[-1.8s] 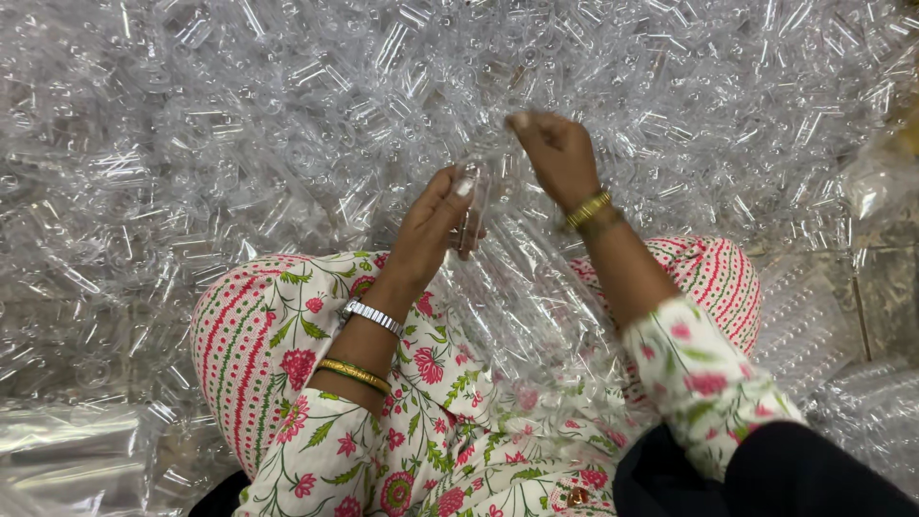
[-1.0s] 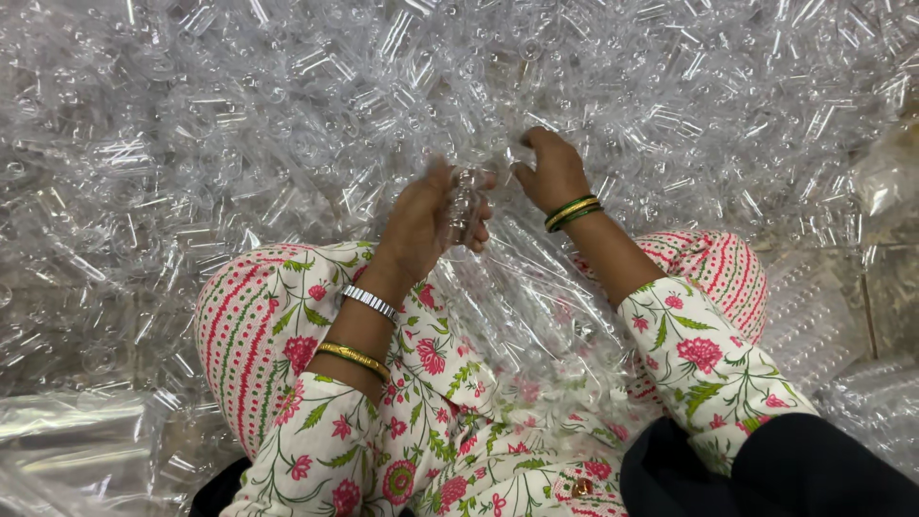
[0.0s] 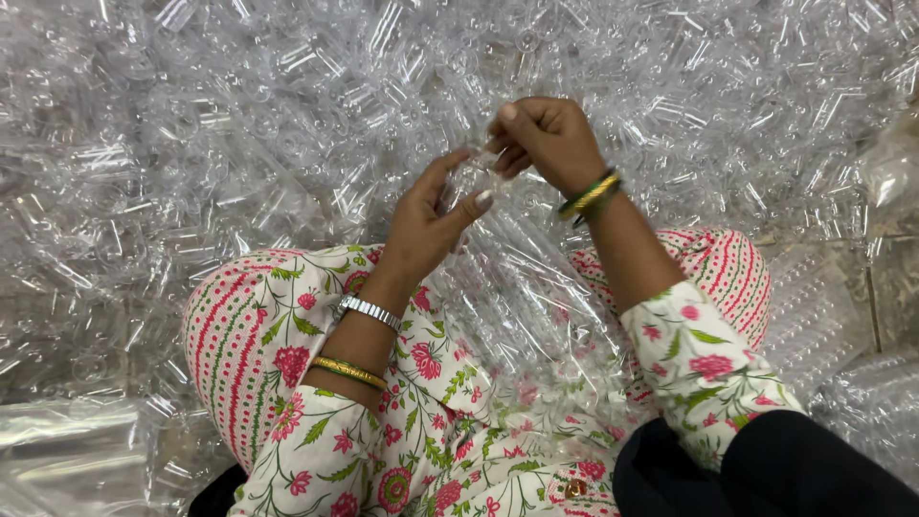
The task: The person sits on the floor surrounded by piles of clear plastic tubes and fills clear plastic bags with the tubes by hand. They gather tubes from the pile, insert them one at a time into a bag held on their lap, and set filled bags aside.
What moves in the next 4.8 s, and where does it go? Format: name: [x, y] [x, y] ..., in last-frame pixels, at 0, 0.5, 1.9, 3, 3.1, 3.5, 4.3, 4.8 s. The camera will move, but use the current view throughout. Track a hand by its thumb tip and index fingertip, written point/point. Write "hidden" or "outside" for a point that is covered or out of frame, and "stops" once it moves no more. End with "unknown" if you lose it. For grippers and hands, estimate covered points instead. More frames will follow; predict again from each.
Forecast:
stacked row of clear tubes: [468, 184] [479, 206] [452, 190] [483, 186] [484, 185] [486, 180] [485, 182] [439, 166]
left hand: [486, 199]/[469, 153] [481, 193]/[488, 186] [448, 163]/[444, 144] [481, 188]/[485, 172] [483, 190]/[484, 154] [490, 198]/[481, 137] [492, 203]/[480, 134] [448, 162]/[422, 111]
right hand: [509, 123]/[501, 139] [502, 138]/[515, 137] [464, 166]/[468, 148] [537, 151]/[521, 109] [547, 145]/[538, 98] [534, 148]/[520, 134] [523, 136]/[518, 143] [474, 173]/[485, 140]

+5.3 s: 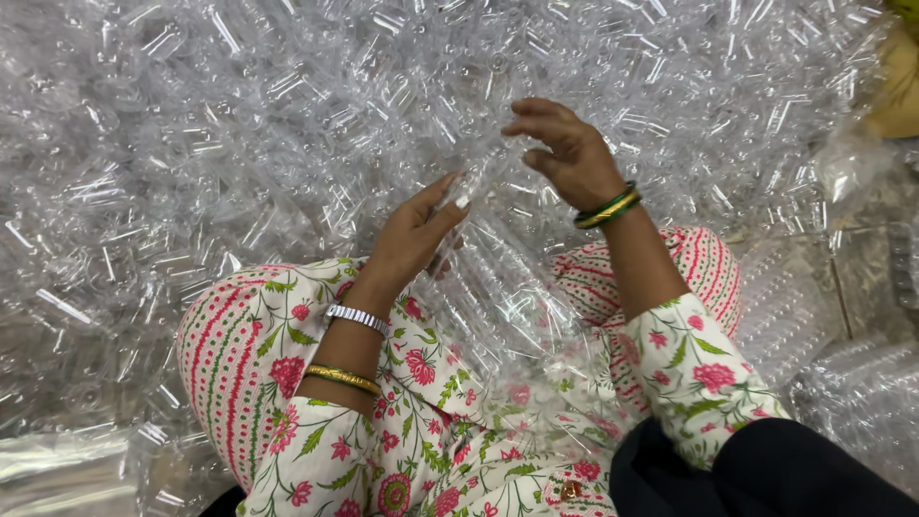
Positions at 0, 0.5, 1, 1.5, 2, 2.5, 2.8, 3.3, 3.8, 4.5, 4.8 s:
stacked row of clear tubes: [465, 194] [478, 189] [475, 196] [476, 187] [471, 166] [487, 177] [490, 166] [498, 176] [466, 238] [600, 296] [569, 263]
left hand: [463, 204]/[461, 172] [468, 213]/[470, 164] [465, 217]/[470, 171] [463, 217]/[467, 168] [452, 208]/[448, 161] [457, 224]/[460, 181] [458, 223]/[462, 176] [465, 227]/[467, 181] [448, 222]/[439, 228] [526, 362]/[514, 349] [552, 381]/[576, 354]
right hand: [527, 158]/[512, 131] [562, 110]/[550, 81] [571, 121]/[559, 84] [555, 115]/[535, 107] [498, 173]/[511, 158] [545, 137]/[530, 100] [538, 127]/[524, 93] [550, 139]/[575, 81] [529, 216]/[523, 180] [610, 363]/[583, 301] [568, 336]/[564, 300]

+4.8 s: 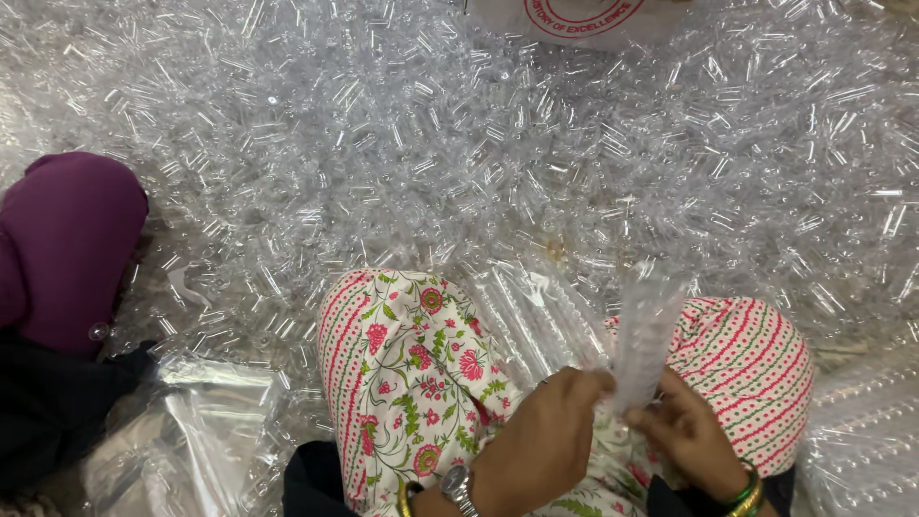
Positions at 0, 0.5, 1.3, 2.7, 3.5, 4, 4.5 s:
clear plastic bag of tubes: [549, 337] [544, 338] [545, 341] [696, 239] [626, 355] [581, 447] [604, 472]
stacked row of clear tubes: [645, 345] [729, 396] [607, 386] hidden hidden hidden hidden
left hand: [581, 422]/[609, 400] [563, 442]/[583, 371] [635, 513]/[666, 472] [535, 173]/[525, 186] [403, 397]/[425, 387] [442, 413]/[418, 438] [538, 453]/[525, 354]
right hand: [636, 421]/[637, 383] [785, 419]/[784, 366] [576, 415]/[558, 355] outside [838, 377]/[848, 391] [695, 429]/[698, 412] [783, 460]/[694, 418]

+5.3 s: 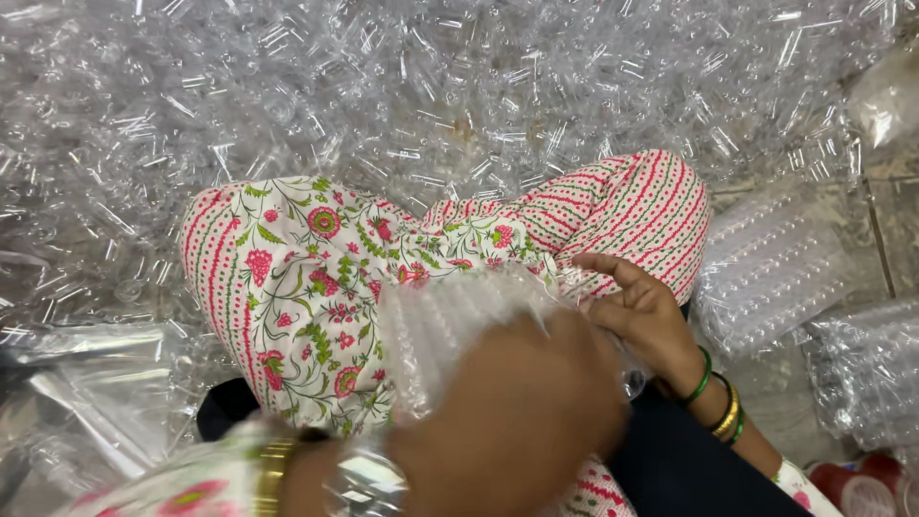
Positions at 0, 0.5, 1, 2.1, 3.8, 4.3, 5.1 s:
clear plastic bag of tubes: [467, 330] [461, 272] [653, 104] [793, 243] stops
left hand: [557, 376]/[557, 327] [556, 291]/[561, 250] [508, 76]/[488, 49] [742, 287]/[753, 239] [360, 90]/[351, 75] [361, 97]/[347, 82] [462, 133]/[475, 106]
right hand: [589, 313]/[579, 264] [583, 245]/[577, 208] [587, 326]/[525, 302] [831, 312]/[876, 303] outside [395, 59]/[367, 21] [504, 94]/[500, 95]

